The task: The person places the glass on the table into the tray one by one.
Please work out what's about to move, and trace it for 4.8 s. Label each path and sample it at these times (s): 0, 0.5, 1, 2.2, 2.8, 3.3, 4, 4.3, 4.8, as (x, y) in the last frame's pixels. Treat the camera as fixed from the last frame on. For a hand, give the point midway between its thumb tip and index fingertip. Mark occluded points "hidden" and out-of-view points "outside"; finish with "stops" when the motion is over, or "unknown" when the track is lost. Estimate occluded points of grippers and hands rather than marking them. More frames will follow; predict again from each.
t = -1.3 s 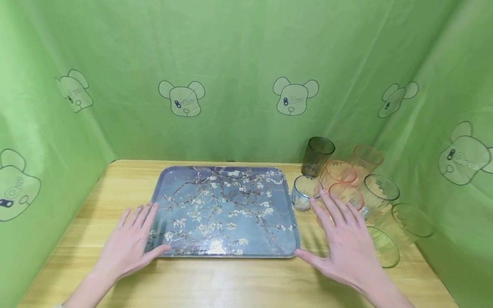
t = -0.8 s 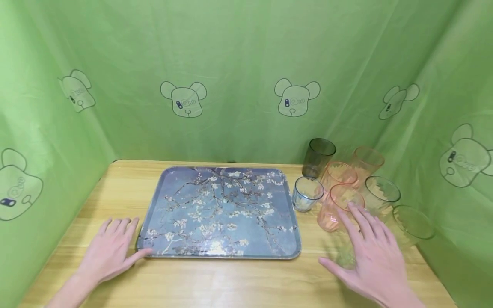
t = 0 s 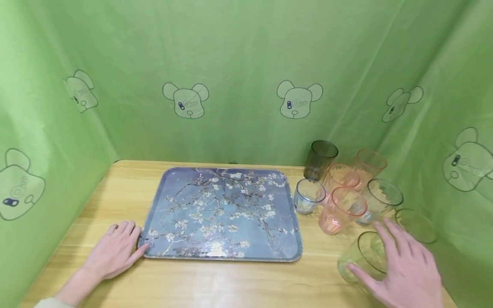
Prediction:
green transparent glass: (365, 257) (365, 257) (367, 255) (365, 254) (356, 252) (349, 251) (331, 237) (319, 233) (298, 225)
right hand: (371, 242) (383, 246) (389, 251) (376, 254) (366, 252) (360, 251) (343, 233) (330, 226) (310, 220)

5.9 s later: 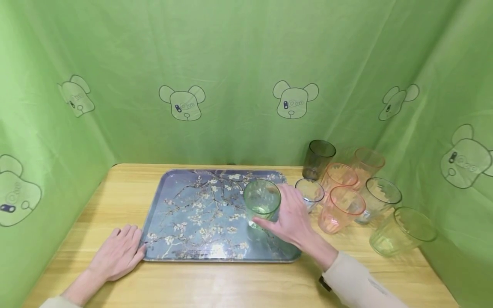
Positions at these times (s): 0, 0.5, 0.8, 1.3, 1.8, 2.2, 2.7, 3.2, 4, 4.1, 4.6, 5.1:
green transparent glass: (261, 204) (241, 197) (229, 192) (220, 188) (202, 182) (192, 179) (185, 175) (184, 173) (178, 171) stops
right hand: (275, 201) (256, 193) (244, 188) (235, 182) (216, 180) (207, 176) (200, 172) (198, 171) (191, 169) stops

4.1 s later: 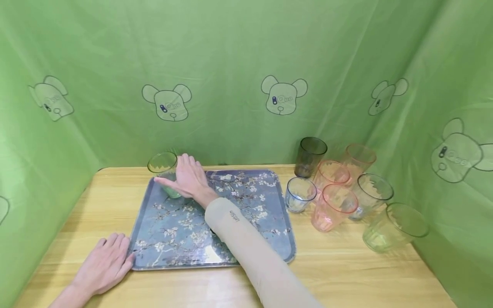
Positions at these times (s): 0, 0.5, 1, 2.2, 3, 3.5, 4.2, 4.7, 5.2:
right hand: (181, 171) (181, 171) (181, 170) (206, 161) (226, 168) (239, 178) (276, 188) (297, 197) (322, 207)

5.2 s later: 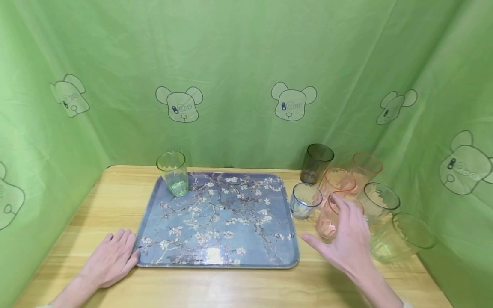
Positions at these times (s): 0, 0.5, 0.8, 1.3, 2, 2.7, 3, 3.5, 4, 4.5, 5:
right hand: (328, 213) (351, 220) (359, 223) (362, 220) (361, 216) (358, 213) (356, 212) (353, 213) (352, 215) stops

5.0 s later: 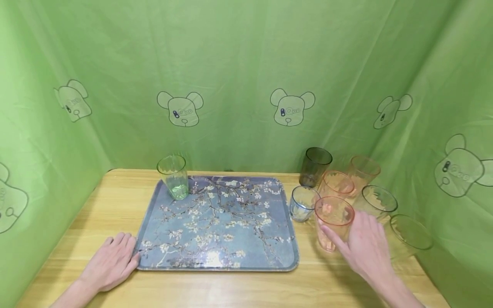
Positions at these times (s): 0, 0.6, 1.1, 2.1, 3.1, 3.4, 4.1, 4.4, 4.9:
pink transparent glass: (333, 222) (324, 219) (312, 216) (275, 217) (246, 212) (236, 211) (214, 215) (202, 217) (190, 217)
right hand: (348, 216) (339, 216) (328, 214) (289, 214) (261, 208) (252, 206) (229, 210) (216, 211) (204, 212)

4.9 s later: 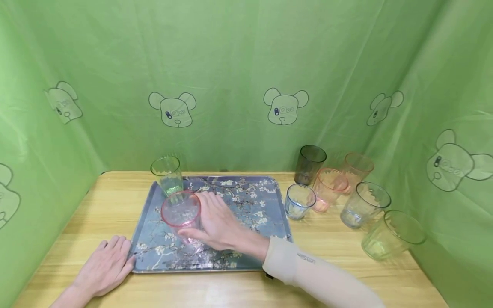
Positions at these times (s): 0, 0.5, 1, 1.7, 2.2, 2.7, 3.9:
pink transparent glass: (184, 218) (167, 218) (154, 220) (150, 221) stops
right hand: (199, 213) (182, 214) (170, 217) (166, 218) (163, 219) (164, 219) (178, 213)

